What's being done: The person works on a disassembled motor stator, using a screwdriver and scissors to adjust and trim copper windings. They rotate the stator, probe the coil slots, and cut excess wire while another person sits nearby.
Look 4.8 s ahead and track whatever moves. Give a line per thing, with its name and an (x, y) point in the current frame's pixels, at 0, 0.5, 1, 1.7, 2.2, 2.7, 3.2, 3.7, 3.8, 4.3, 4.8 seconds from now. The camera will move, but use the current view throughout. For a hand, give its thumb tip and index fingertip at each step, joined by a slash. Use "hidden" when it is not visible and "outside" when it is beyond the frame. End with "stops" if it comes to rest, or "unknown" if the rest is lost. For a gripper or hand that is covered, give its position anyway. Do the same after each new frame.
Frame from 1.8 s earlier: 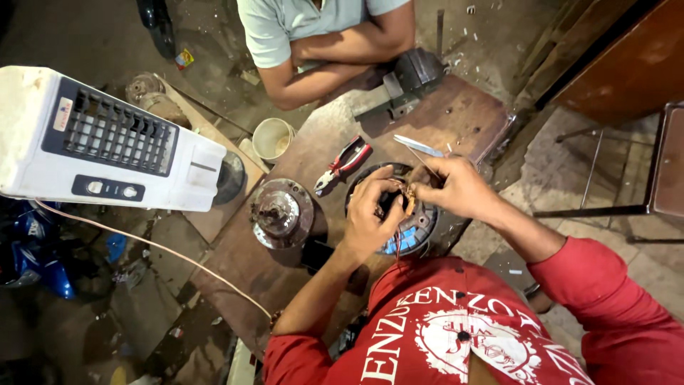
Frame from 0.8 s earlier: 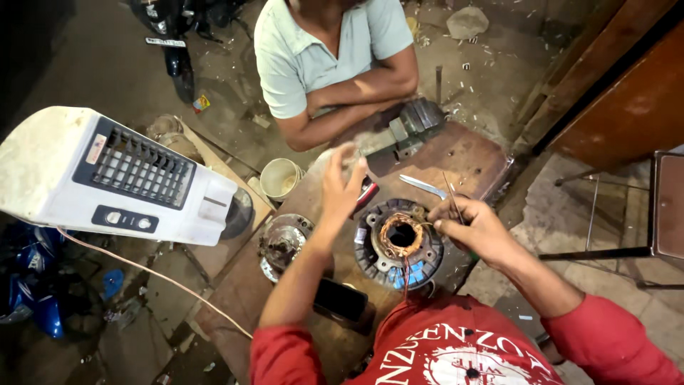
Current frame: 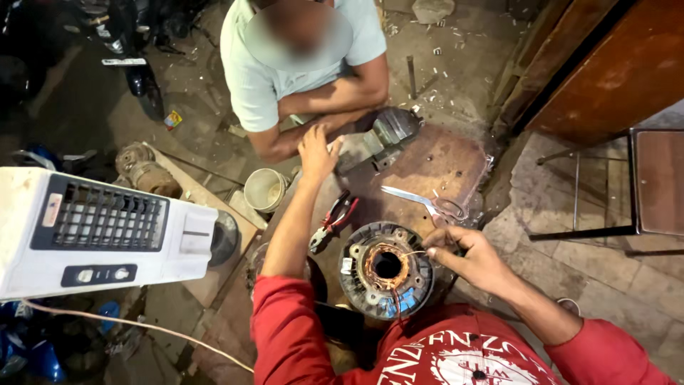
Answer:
motor stator with copper windings in round housing: (387, 265) (402, 259) (409, 263) (402, 251) (397, 240) (386, 244) (380, 247) (375, 248) (376, 246) (378, 241) (382, 237)
green-handled screwdriver: (449, 233) hidden hidden hidden hidden hidden hidden (415, 223) (418, 220) (418, 219) (428, 222)
left hand: (342, 138)/(322, 120) (402, 266)/(402, 239) (395, 260)/(391, 251) (395, 251)/(391, 246) (395, 237)/(392, 226) (388, 242)/(384, 236) (384, 243)/(382, 233) (387, 240)/(381, 233) (388, 241)/(381, 232) (388, 235)/(379, 226) (399, 244)/(370, 217)
right hand: (430, 252)/(424, 245) (416, 264)/(410, 247) (402, 265)/(398, 238) (409, 254)/(403, 226) (418, 228)/(407, 212) (407, 234)/(398, 221) (404, 244)/(400, 230) (398, 240)/(403, 236) (401, 238)/(404, 236) (404, 232)/(409, 225) (410, 224)/(404, 225)

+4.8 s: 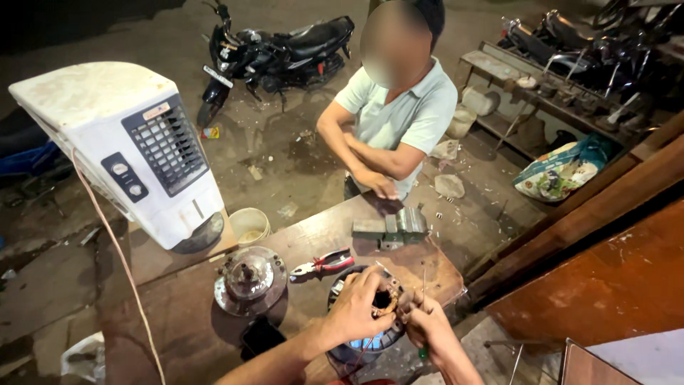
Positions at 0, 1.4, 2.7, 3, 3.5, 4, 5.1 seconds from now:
green-handled screwdriver: (423, 315) (511, 302) hidden hidden hidden hidden (419, 304)
left hand: (390, 317)/(383, 278) (382, 263)/(384, 267) (381, 301)/(388, 294) (378, 304)/(385, 291) (382, 338)/(399, 282) (386, 319)/(396, 267) (385, 297)/(385, 289)
right hand: (407, 307)/(401, 304) (505, 253)/(494, 245) (395, 316)/(400, 303) (394, 324)/(398, 319) (405, 326)/(412, 318) (396, 331)/(397, 320) (396, 312)/(408, 284)

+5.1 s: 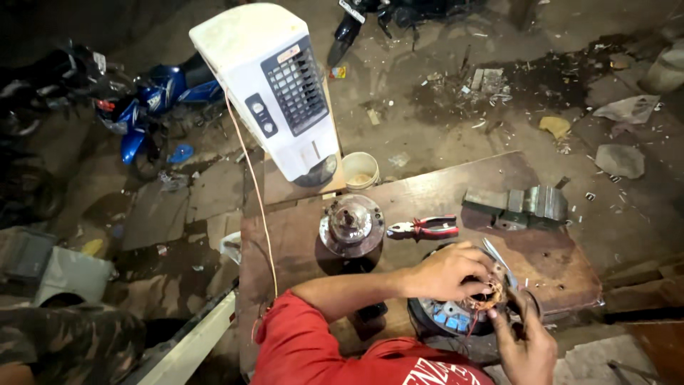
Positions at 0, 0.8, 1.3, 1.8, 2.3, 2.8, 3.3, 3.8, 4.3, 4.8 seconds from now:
motor stator with copper windings in round housing: (476, 290) (480, 284) (475, 285) (476, 300) (480, 307) (467, 305) (470, 296) (493, 299) (494, 297) (505, 300)
green-handled screwdriver: (526, 310) hidden hidden hidden (532, 328) (562, 345) hidden hidden hidden hidden
left hand: (484, 292)/(486, 283) (483, 292)/(487, 285) (477, 297)/(489, 275) (479, 328)/(489, 271) (482, 337)/(498, 280) (480, 340)/(491, 289) (480, 327)/(501, 297) (491, 302)/(494, 293) (504, 309)/(507, 298) (507, 307)/(512, 300)
right hand: (494, 311)/(515, 285) (501, 303)/(510, 290) (500, 307)/(504, 303) (495, 309)/(504, 306) (499, 335)/(502, 312) (514, 350)/(510, 343) (498, 337)/(498, 324) (522, 328)/(528, 321) (513, 330)/(524, 322) (522, 335)/(530, 328)

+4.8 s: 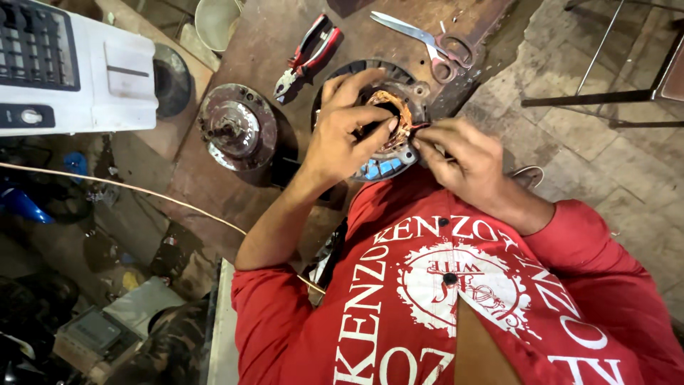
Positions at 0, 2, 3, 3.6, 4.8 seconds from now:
motor stator with copper windings in round housing: (385, 119) (413, 105) (406, 106) (393, 133) (390, 134)
left hand: (389, 128)/(389, 115) (451, 102)/(455, 83) (448, 111)/(442, 95) (418, 126)/(408, 112) (429, 147)/(377, 107)
right hand: (421, 142)/(421, 131) (403, 111)/(405, 103) unknown

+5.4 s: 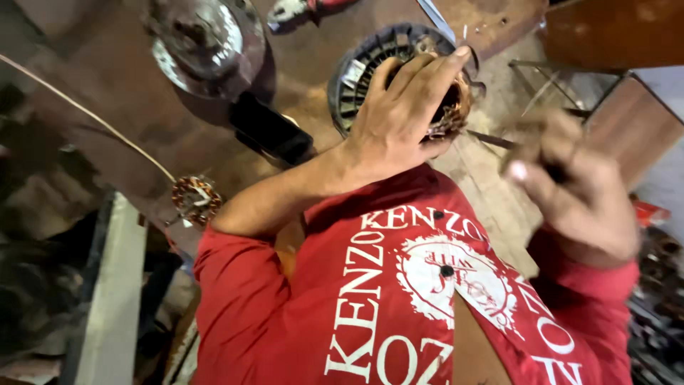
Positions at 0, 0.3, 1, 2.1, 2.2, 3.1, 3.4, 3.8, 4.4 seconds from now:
motor stator with copper windings in round housing: (433, 102) (439, 104) (429, 104) (443, 95) (451, 93) (476, 89) (479, 85) (470, 92) (456, 96)
green-handled screwdriver: (502, 142) (483, 79) outside hidden hidden hidden hidden hidden hidden
scissors with pinkish handles: (445, 28) (445, 28) (445, 28) (534, 194) (511, 196) (499, 140) (513, 145) (584, 211) (521, 193)
left hand: (459, 139)/(455, 60) (440, 145)/(466, 65) (434, 149)/(433, 125) (420, 143)/(421, 139) (424, 136)/(428, 132) (444, 148)/(443, 150) (437, 158)/(438, 155) (434, 131)/(441, 117) (430, 160)/(436, 156)
right hand: (510, 177)/(502, 177) (579, 220)/(568, 210) (474, 11)/outside (518, 253)/(481, 200) (494, 251)/(458, 201) (496, 196)/(421, 162) (496, 217)/(433, 169) (545, 270)/(488, 213) (497, 247)/(470, 186)

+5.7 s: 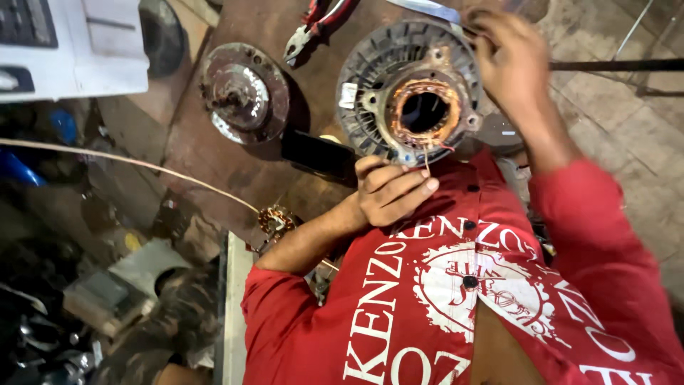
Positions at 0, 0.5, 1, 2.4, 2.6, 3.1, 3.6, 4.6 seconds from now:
scissors with pinkish handles: (453, 17) (443, 35) (443, 35) (443, 35) (443, 35) (443, 35) (443, 35) hidden
left hand: (424, 186)/(434, 180) (425, 191)/(421, 183) (434, 170)/(414, 132) (435, 162)/(417, 128) (438, 169)/(417, 125) (417, 132)/(424, 121) (425, 129)/(427, 120) (426, 150)/(436, 121)
right hand: (480, 49)/(476, 34) (420, 161)/(437, 159) (449, 152)/(463, 143) (447, 145)/(456, 141) (446, 144)/(453, 139) (446, 143)/(455, 140) (448, 138)/(459, 136) (449, 141)/(460, 136)

